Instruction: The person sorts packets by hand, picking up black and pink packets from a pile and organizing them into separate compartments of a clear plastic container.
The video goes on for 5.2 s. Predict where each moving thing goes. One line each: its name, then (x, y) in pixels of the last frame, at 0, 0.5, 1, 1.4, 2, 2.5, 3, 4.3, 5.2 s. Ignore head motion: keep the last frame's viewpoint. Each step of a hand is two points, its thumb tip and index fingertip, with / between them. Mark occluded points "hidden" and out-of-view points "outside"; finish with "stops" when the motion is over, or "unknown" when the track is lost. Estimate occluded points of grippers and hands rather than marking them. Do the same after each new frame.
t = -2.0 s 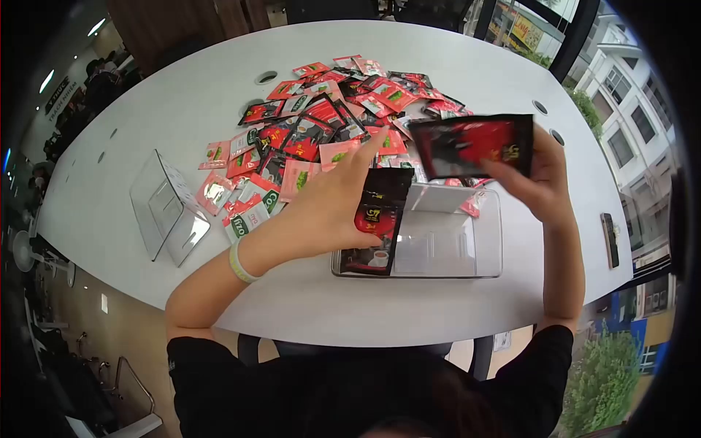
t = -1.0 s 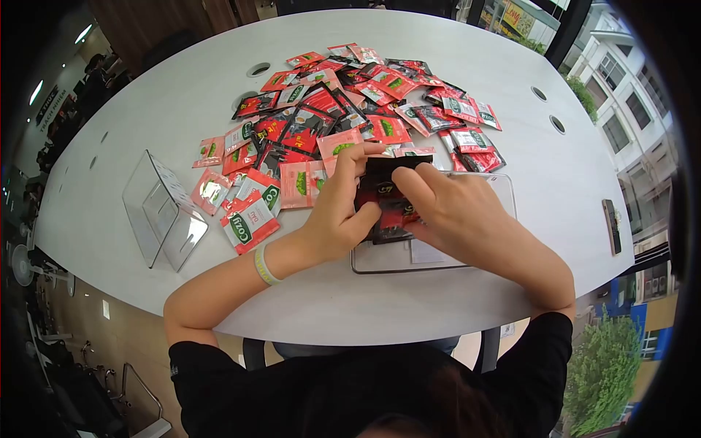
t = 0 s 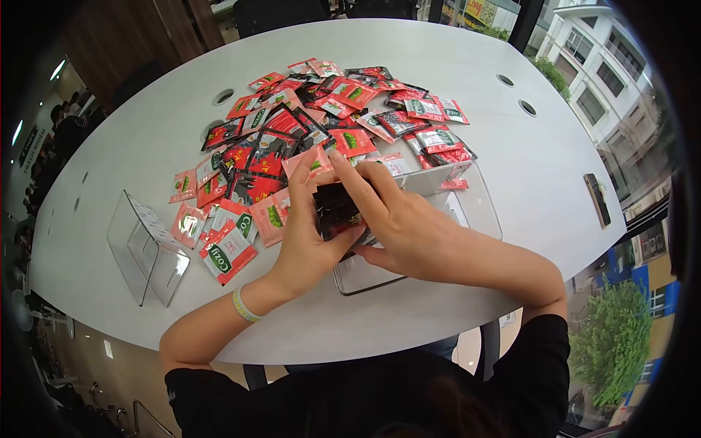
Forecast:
black and red coffee packet: (338, 215) (355, 216) (350, 229) hidden hidden hidden hidden hidden hidden
black and red coffee packet: (401, 123) (395, 123) (381, 180) (359, 227) (351, 226) (346, 225) (339, 247) (339, 247) hidden
black and red coffee packet: (255, 188) (255, 188) (255, 188) (255, 188) (255, 188) (255, 188) (255, 190) (398, 201) (362, 231)
left hand: (361, 230)/(317, 148) (357, 227)/(351, 173) (352, 222)/(349, 173) (328, 213)/(338, 169) (353, 236)/(342, 164) (359, 228)/(353, 172) (251, 177)/(222, 161) (318, 212)/(317, 190) (331, 208)/(334, 184)
right hand: (370, 247)/(342, 155) (413, 138)/(399, 119) (444, 180)/(391, 181) (398, 244)/(395, 241) (386, 309)/(363, 257) (390, 307)/(355, 259) (391, 302)/(362, 262) (409, 202)/(415, 175) (383, 246)/(383, 180)

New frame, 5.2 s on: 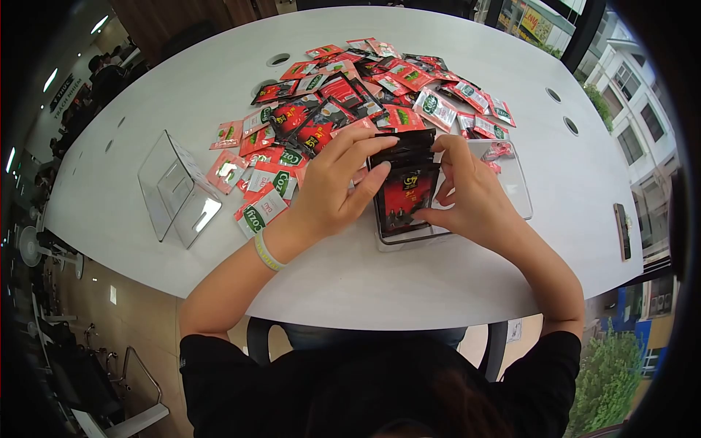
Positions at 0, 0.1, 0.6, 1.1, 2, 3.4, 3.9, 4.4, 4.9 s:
black and red coffee packet: (320, 128) (320, 128) (320, 128) (320, 128) (305, 115) (404, 207) (404, 206) (402, 197) (400, 188)
black and red coffee packet: (291, 115) (291, 115) (291, 115) (291, 115) hidden (287, 120) (288, 107) (429, 209) (406, 216)
left hand: (383, 165)/(389, 144) (386, 169)/(390, 147) (402, 188)/(393, 142) (419, 209)/(379, 128) (307, 134)/(284, 120) (302, 119)/(287, 97) (282, 120)/(276, 112) (381, 181)/(402, 193) (389, 196)/(381, 150)
right hand: (423, 216)/(434, 152) (423, 220)/(436, 145) (423, 214)/(440, 133) (419, 216)/(425, 152) (406, 224)/(431, 150) (416, 226)/(453, 228) (411, 225)/(450, 222) (467, 164)/(422, 145) (431, 221)/(434, 205)

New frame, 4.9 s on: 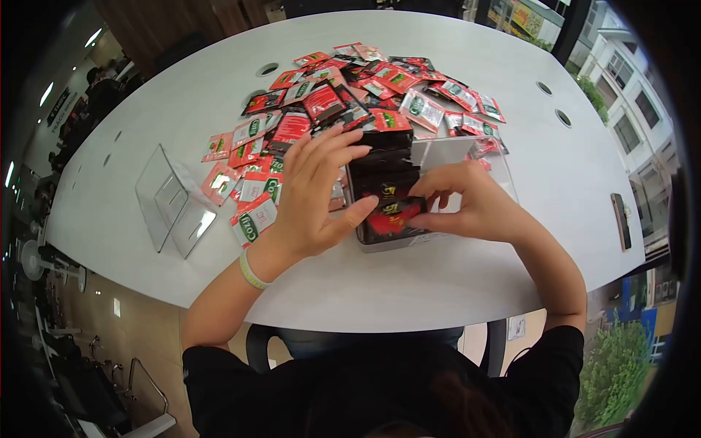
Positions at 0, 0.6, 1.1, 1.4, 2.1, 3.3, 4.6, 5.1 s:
black and red coffee packet: (392, 218) (399, 217) (399, 217) (399, 217) (399, 217) (389, 204) (371, 206) (370, 207)
black and red coffee packet: hidden (490, 144) (490, 144) (490, 144) (490, 144) (490, 144) (495, 143) (501, 133)
left hand: (372, 199)/(362, 154) (360, 201)/(368, 167) (359, 199)/(366, 165) unknown
right hand: (417, 222)/(420, 205) (617, 210)/(627, 212) (616, 212)/(618, 224) (615, 211)/(617, 223) (617, 195)/(626, 196) (413, 225)/(432, 209) (482, 144)/(509, 133) (522, 138)/(514, 128)

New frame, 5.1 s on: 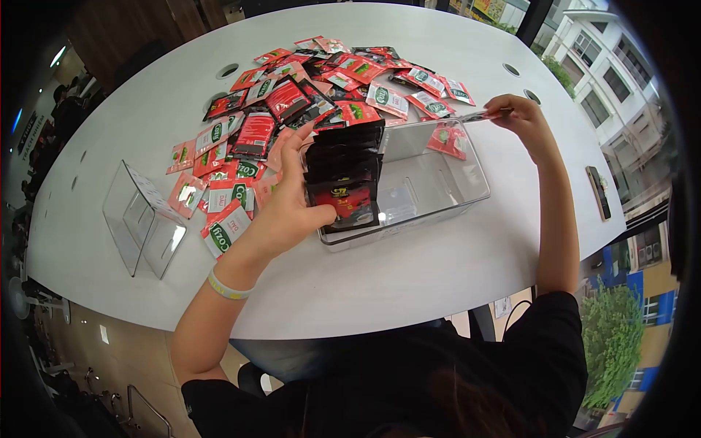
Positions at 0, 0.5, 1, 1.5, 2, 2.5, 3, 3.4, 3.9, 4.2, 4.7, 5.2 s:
black and red coffee packet: (473, 116) (442, 158) (373, 186) (345, 208) (347, 206) (346, 207) (346, 210) hidden hidden hidden hidden hidden
black and red coffee packet: (407, 79) (407, 79) (407, 79) (407, 79) (407, 79) (411, 83) (380, 147) (332, 190) (342, 209) (337, 214) (336, 211) (342, 217)
left hand: (334, 211)/(312, 129) (335, 214)/(319, 136) (334, 213)/(310, 134) (342, 228)/(306, 124) (337, 224)/(309, 137) (335, 226)/(308, 130) (337, 225)/(309, 135) (338, 205)/(320, 139) (348, 222)/(310, 123) (336, 233)/(307, 126) (346, 239)/(307, 131) (357, 231)/(330, 147)
right hand: (495, 120)/(487, 111) (476, 190)/(473, 163) (404, 185)/(363, 142) (359, 216)/(363, 176) (438, 67)/(440, 66) (423, 81)/(419, 69) (423, 175)/(419, 172) (362, 278)/(351, 234) (382, 276)/(359, 222) (369, 282)/(374, 230) (372, 288)/(375, 234) (403, 263)/(394, 204)

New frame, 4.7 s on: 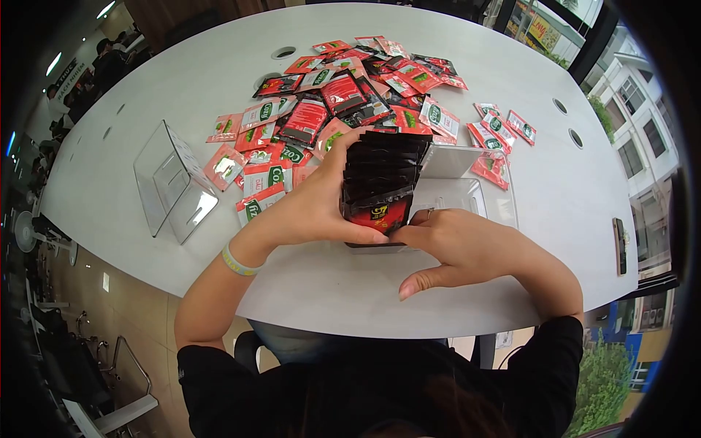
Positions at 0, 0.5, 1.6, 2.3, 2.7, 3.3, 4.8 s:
black and red coffee packet: (343, 93) (343, 93) (341, 94) (381, 63) (452, 208) (416, 217) (397, 236)
left hand: (385, 245)/(365, 130) (397, 240)/(388, 152) (396, 227)/(400, 176) (391, 222)/(377, 141) (390, 224)/(355, 134) (396, 236)/(351, 138) (415, 270)/(414, 173)
right hand: (400, 298)/(410, 245) (433, 280)/(433, 219) (334, 90)/(358, 81) (393, 74)/(398, 64) (467, 211)/(450, 201) (415, 228)/(420, 210) (410, 254)/(407, 174)

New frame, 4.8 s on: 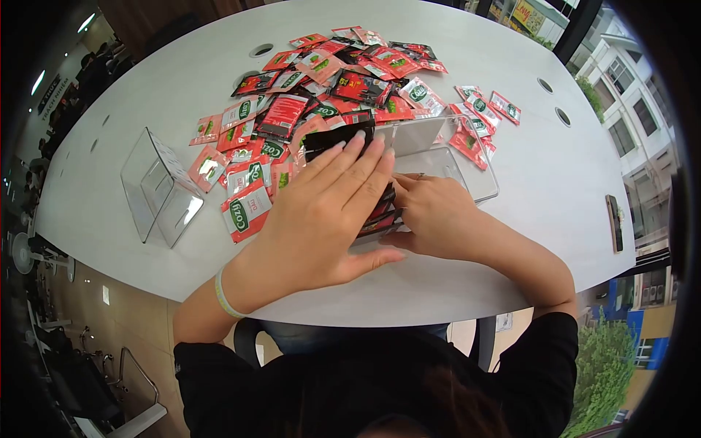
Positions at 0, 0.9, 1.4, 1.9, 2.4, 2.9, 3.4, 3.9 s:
black and red coffee packet: (380, 223) (343, 251) stops
black and red coffee packet: (359, 88) (359, 88) (351, 85) (379, 88) (397, 172) (389, 155) (374, 152) (379, 154)
black and red coffee packet: (283, 116) (283, 116) (287, 115) (285, 98) (295, 107) (293, 110) (296, 109) (323, 108)
left hand: (398, 256)/(388, 157) (294, 121)/(305, 100) (291, 137)/(265, 112) (283, 122)/(262, 97) (287, 121)/(275, 112) (293, 126)/(280, 118) (290, 124)/(279, 120) (283, 132)/(295, 116)
right hand: (395, 241)/(386, 160) (378, 289)/(381, 183) (356, 93)/(352, 71) (382, 100)/(398, 83) (410, 176)/(411, 166) (397, 168)/(412, 125) (382, 160)/(373, 128) (375, 92)/(377, 58)

